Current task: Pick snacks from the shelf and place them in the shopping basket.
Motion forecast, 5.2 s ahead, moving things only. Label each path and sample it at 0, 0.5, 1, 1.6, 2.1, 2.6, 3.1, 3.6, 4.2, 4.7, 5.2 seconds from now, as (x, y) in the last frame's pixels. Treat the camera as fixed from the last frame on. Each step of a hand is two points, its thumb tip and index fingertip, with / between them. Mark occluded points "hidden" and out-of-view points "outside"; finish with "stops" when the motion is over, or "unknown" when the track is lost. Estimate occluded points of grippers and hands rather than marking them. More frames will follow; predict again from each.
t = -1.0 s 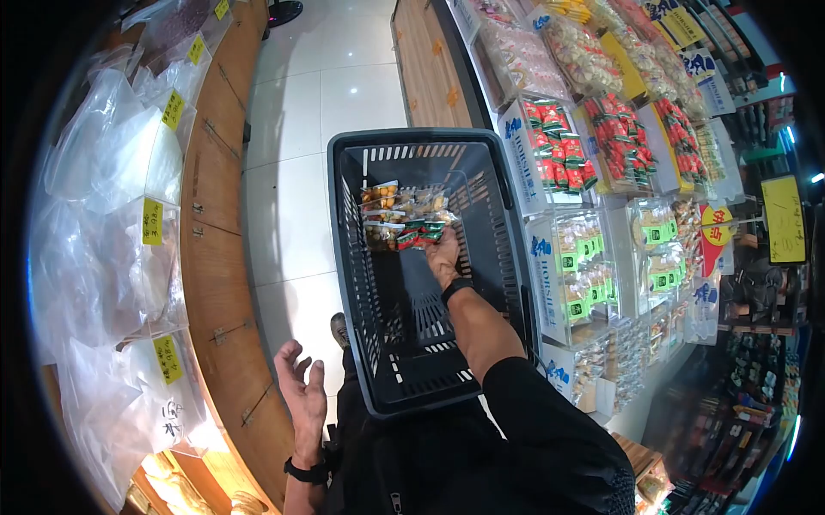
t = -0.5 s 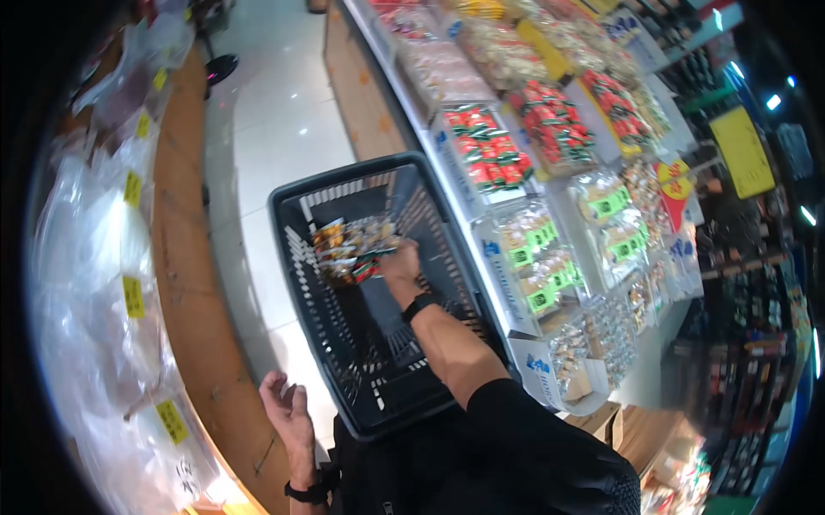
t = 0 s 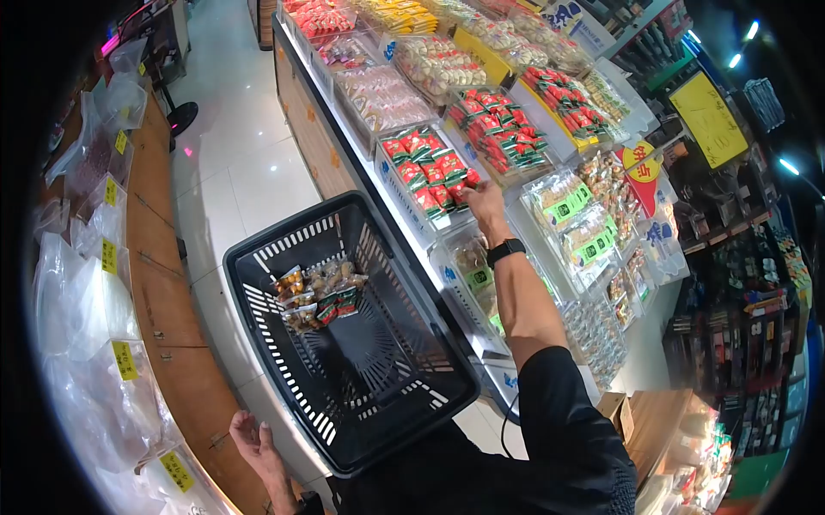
small bunch of red and green snack packets: (465, 187) (463, 186) (461, 186) (454, 174) (333, 375) (330, 382) (363, 295) (360, 297) (355, 301) (362, 302) (362, 296)
left hand: (263, 427)/(245, 413) (270, 432)/(249, 420) (274, 428)/(253, 416) (266, 404)/(239, 385) (328, 385)/(317, 360) (331, 403)/(315, 380) (291, 424)/(260, 403) (314, 439)/(274, 416) (321, 436)/(283, 412) stops
right hand: (461, 191)/(473, 189) (452, 195)/(465, 190) (435, 200)/(458, 188) (439, 187)/(456, 176) (352, 384)/(336, 347) (332, 398)/(324, 371) (362, 308)/(357, 293) (358, 299)/(354, 290) (357, 300)/(345, 283) (362, 325)/(368, 314) (350, 309)/(351, 306)

